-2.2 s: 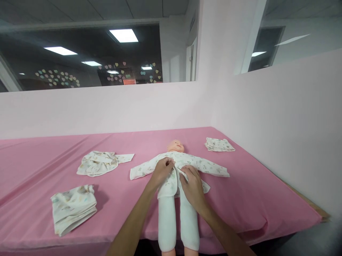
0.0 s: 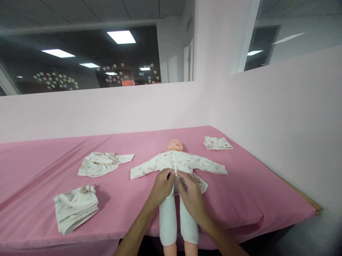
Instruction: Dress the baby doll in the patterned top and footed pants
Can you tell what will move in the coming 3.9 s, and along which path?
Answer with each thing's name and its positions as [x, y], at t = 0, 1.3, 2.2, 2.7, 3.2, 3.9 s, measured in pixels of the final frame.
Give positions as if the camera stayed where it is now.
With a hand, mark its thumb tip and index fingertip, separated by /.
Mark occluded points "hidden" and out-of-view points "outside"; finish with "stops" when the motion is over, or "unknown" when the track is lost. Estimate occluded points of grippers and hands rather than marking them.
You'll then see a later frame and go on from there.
baby doll: [177, 183] [177, 183] [174, 174] [175, 167] [176, 168] [179, 168]
patterned baby top: [176, 164] [181, 168] [177, 162] [177, 155] [177, 155] [175, 152]
patterned baby pants: [217, 144] [217, 144] [217, 144] [217, 144] [217, 144] [200, 139]
left hand: [174, 171]/[174, 180] [165, 189]/[163, 195] [166, 155]/[164, 155] [167, 152]/[164, 152] [166, 153]/[163, 152] [191, 147]/[181, 134]
right hand: [179, 180]/[175, 172] [193, 191]/[190, 191] [187, 156]/[186, 155] [185, 152]/[185, 150] [208, 148]/[206, 149] [200, 114]/[198, 118]

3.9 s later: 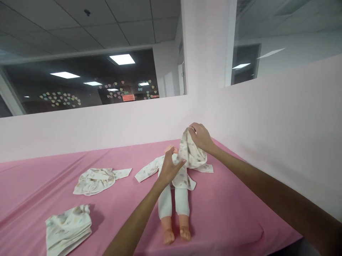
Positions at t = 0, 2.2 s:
patterned baby pants: [192, 151] outside
left hand: [184, 160]/[175, 147] [204, 177]/[209, 188]

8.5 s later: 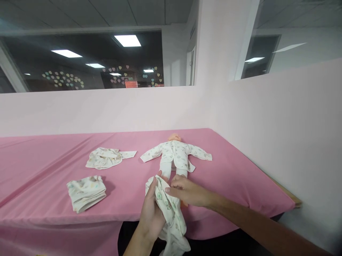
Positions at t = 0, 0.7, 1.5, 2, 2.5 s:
patterned baby pants: [170, 211] [172, 196] [171, 193] [170, 191] [190, 177]
left hand: [158, 178]/[162, 174] [156, 180]/[163, 177] [162, 184]/[154, 171] [160, 181]/[153, 169] [152, 180]/[147, 171]

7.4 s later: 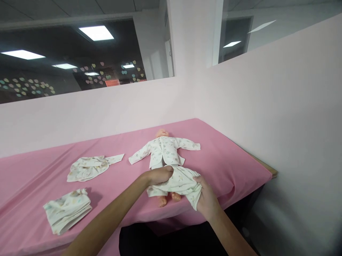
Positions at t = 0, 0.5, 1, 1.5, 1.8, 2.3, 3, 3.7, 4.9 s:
patterned baby pants: [177, 183] [177, 191] [169, 203] [174, 203] [181, 196] [179, 193] [171, 185] [173, 183] [170, 180]
left hand: [179, 173]/[177, 178] [172, 182]/[172, 184] [173, 177]/[180, 182] [183, 181]/[186, 176] [184, 184]/[184, 179] [178, 179]/[179, 180] [175, 191]/[180, 188] [172, 181]/[179, 175] [150, 168]/[150, 160]
right hand: [192, 175]/[185, 171] [175, 177]/[175, 174] [170, 190]/[172, 197] [182, 188]/[183, 188] [193, 181]/[193, 181] [189, 175]/[183, 177] [184, 177]/[179, 178] [179, 185]/[183, 188] [173, 154]/[172, 153]

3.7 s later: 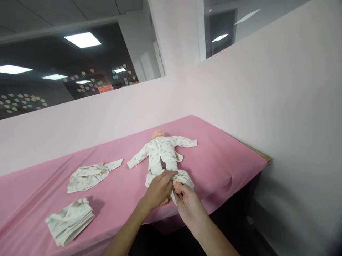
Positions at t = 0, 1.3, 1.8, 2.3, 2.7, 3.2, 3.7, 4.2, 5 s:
baby doll: [162, 159] [162, 156] [163, 154] [163, 154] [158, 151] stops
patterned baby top: [161, 149] [160, 147] [160, 141] [161, 141] [158, 140] stops
patterned baby pants: [172, 181] [169, 178] [169, 178] [169, 178] [169, 178] [167, 173] [171, 170] [171, 170] [168, 168]
left hand: [171, 179]/[177, 173] [149, 169]/[148, 161] [149, 159]/[149, 151] [149, 159]/[150, 153] [150, 166]/[150, 169] [151, 159]/[148, 162] [145, 152]/[141, 160] [151, 164]/[148, 167] [149, 155]/[150, 155]
right hand: [176, 182]/[181, 184] [171, 153]/[170, 151] [172, 138]/[172, 139] [178, 147]/[177, 148] [174, 149]/[176, 149] [151, 161]/[158, 160] [171, 143]/[179, 147] [181, 154]/[180, 156] [175, 152]/[173, 152]

